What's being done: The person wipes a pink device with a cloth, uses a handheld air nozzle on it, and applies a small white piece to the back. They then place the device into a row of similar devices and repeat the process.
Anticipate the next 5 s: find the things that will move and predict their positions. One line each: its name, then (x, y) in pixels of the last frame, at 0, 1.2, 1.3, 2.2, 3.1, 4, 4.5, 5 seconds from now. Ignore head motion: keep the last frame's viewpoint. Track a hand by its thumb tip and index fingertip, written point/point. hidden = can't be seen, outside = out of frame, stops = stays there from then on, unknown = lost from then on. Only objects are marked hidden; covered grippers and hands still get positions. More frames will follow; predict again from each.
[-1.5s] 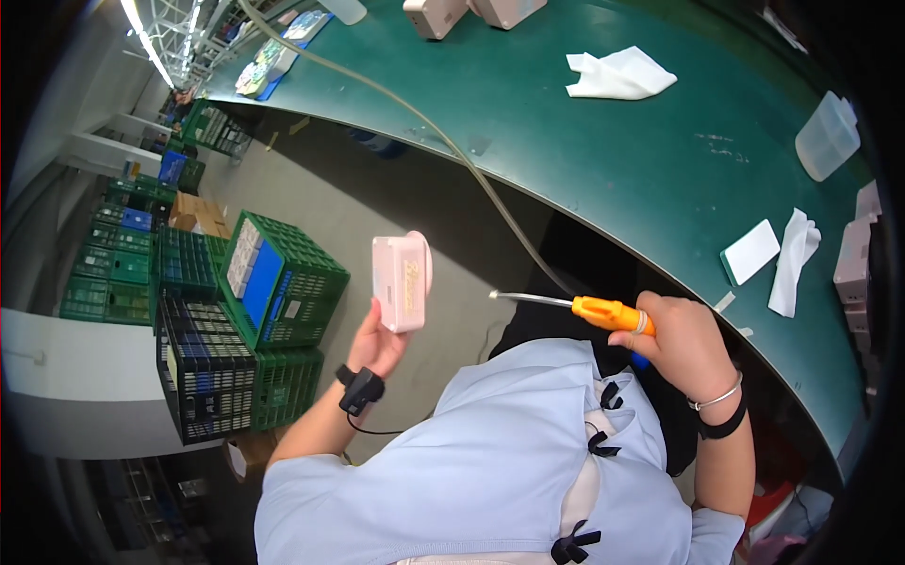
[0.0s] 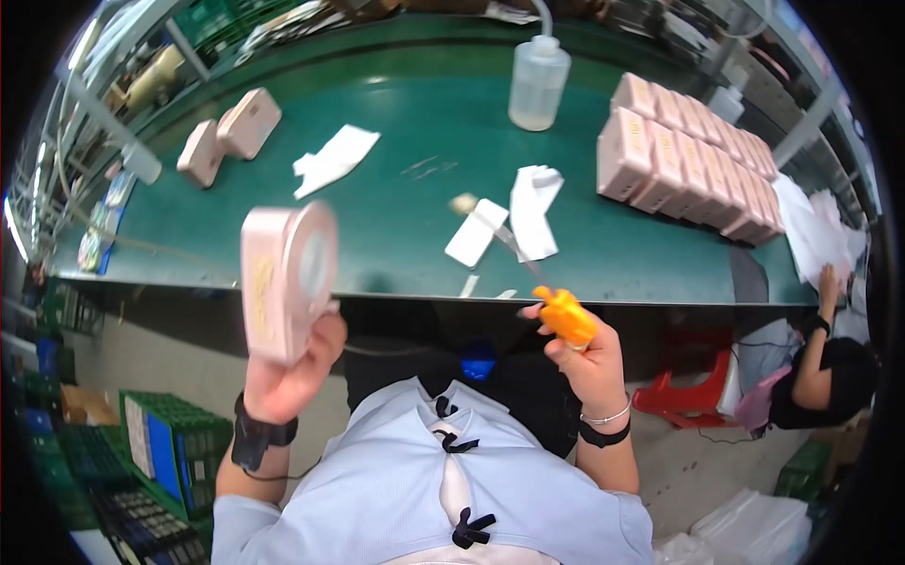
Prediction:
orange air nozzle gun: (564, 315) (641, 328) (635, 334) (493, 352) (414, 369) (386, 377) (479, 354) (661, 310)
pink record-player-style device: (287, 281) (591, 147) stops
pink record-player-style device: (249, 123) (249, 123) (249, 123) (251, 300) (287, 400) (249, 405) (253, 384) (319, 332)
left hand: (276, 300)/(323, 294) (537, 119)/(542, 142) (437, 93)/(418, 80) (220, 305)/(219, 278) (278, 421)/(286, 414) (239, 415)/(245, 405) (237, 409)/(218, 387) (303, 369)/(270, 322)
right hand: (537, 359)/(535, 335) (620, 333)/(612, 340) (616, 339)/(609, 340) (484, 381)/(495, 352) (427, 388)/(453, 358) (404, 400)/(427, 371) (469, 382)/(477, 355) (637, 310)/(631, 302)

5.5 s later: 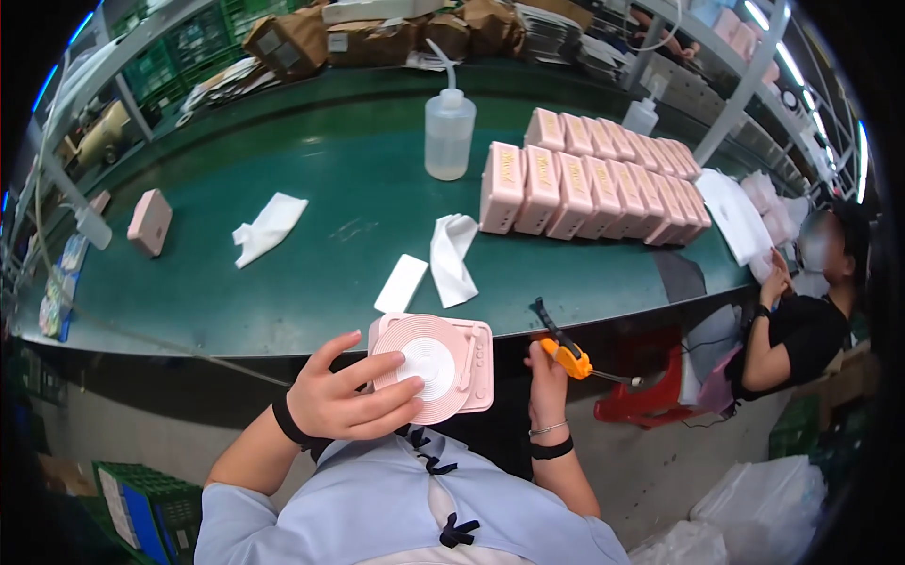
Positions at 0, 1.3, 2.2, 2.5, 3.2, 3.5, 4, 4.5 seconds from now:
orange air nozzle gun: (568, 359) (566, 352) (566, 352) (566, 352) (577, 345) (626, 347) (317, 453) (290, 430)
pink record-player-style device: (431, 367) (750, 308) hidden hidden hidden hidden hidden hidden
pink record-player-style device: (150, 222) (150, 222) (150, 222) (152, 221) (188, 212) (219, 398) (241, 464) (239, 457)
left hand: (393, 397)/(411, 403) (495, 263)/(480, 201) (222, 252)/(202, 224) (157, 234)/(127, 231) (159, 231)/(169, 230) (183, 407)/(189, 396) (230, 479)/(218, 477) (239, 484)/(235, 478)
right hand: (539, 345)/(540, 338) (745, 342)/(760, 330) (700, 297)/(699, 288) (552, 398)/(565, 357) (565, 339)/(560, 334) (605, 344)/(599, 318) (385, 443)/(389, 423) (360, 430)/(374, 406)

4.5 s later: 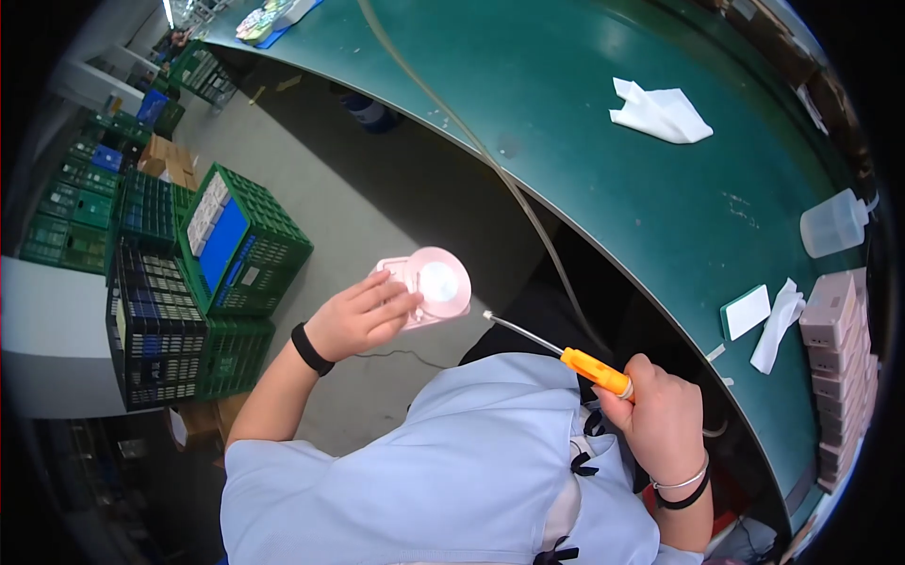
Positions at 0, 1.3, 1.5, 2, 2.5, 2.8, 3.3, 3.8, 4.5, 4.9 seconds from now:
orange air nozzle gun: (594, 371) (601, 392) (619, 420) (770, 462) (741, 478) stops
pink record-player-style device: (423, 288) (374, 286) (384, 291) (494, 299) (558, 298) (599, 308) (736, 363) (740, 276) (729, 253) (701, 253)
white wiping cloth: (778, 325) (778, 325) (778, 325) (778, 325) (778, 325) (778, 325) (778, 325) (779, 318) (760, 278) (750, 293)
left hand: (395, 313)/(402, 309) (369, 310)/(397, 301) (382, 315)/(418, 309) (485, 309)/(533, 336) (538, 305)/(581, 340) (575, 294)/(623, 329) (682, 292)/(689, 322) (692, 212)/(722, 247) (682, 203)/(706, 243) (661, 189)/(696, 230)
right hand: (600, 391)/(636, 385) (594, 411)/(623, 402) (607, 434)/(623, 416) (756, 453)/(765, 441) (734, 451)/(739, 446) (689, 438)/(694, 420) (736, 358)/(747, 308) (759, 352)/(778, 335) (723, 314)/(726, 285) (717, 326)/(720, 303)

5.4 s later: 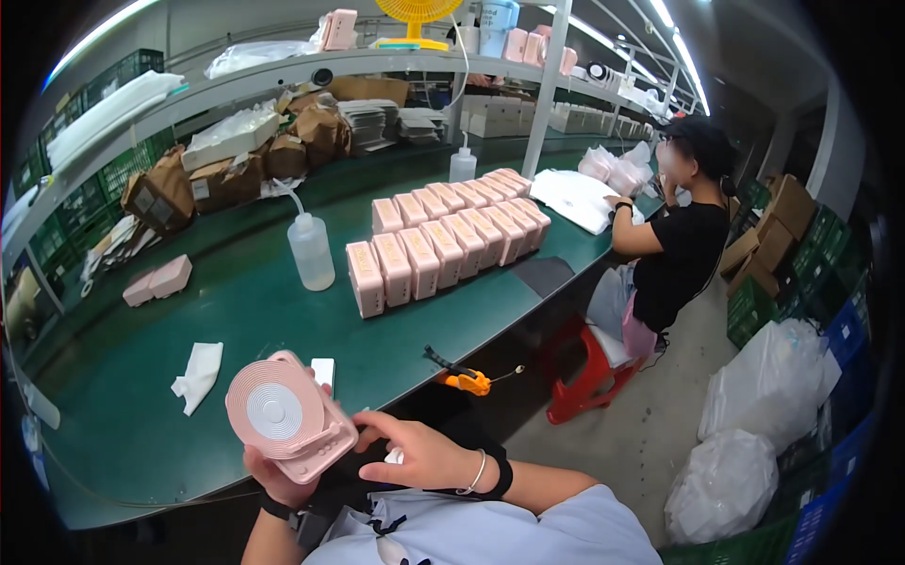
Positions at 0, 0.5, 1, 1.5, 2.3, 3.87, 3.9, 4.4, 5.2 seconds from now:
pink record-player-style device: (290, 417) (496, 286) (599, 232) (565, 208) (550, 214) stops
pair of pink devices: (158, 281) (158, 281) (158, 281) (158, 281) (216, 254) (177, 279) (167, 291) (115, 438) (124, 391)
white wiping cloth: (394, 455) (531, 382) (604, 292) (582, 247) (563, 411) (539, 409) (538, 405) (548, 363) (620, 314)
left hand: (249, 443)/(288, 371) (402, 435)/(416, 398) (278, 414)/(293, 384) (183, 319)/(198, 314) (219, 235)/(238, 236) (180, 289)/(177, 290) (174, 299)/(170, 300) (104, 448)/(116, 456) (293, 308)/(262, 279)
right hand: (365, 466)/(358, 429) (523, 341)/(526, 311) (619, 263)/(605, 259) (579, 235)/(571, 229) (578, 377)/(569, 382) (540, 388)/(534, 386) (542, 382)/(536, 382) (562, 329)/(558, 334) (645, 302)/(642, 284)

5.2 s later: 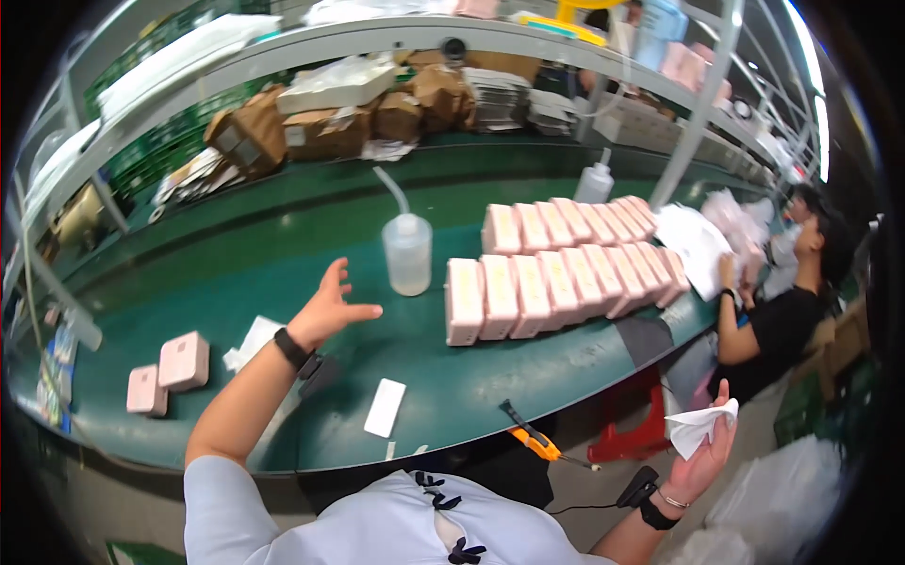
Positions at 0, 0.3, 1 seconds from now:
white wiping cloth: (700, 425) (631, 521) (427, 362)
translucent squeeze bottle: (407, 254) (413, 251) (316, 434)
left hand: (375, 310)/(346, 263) (422, 266)/(391, 225) (290, 424)/(344, 414)
right hand: (727, 423)/(732, 400) (655, 516)/(669, 483) (455, 357)/(441, 348)

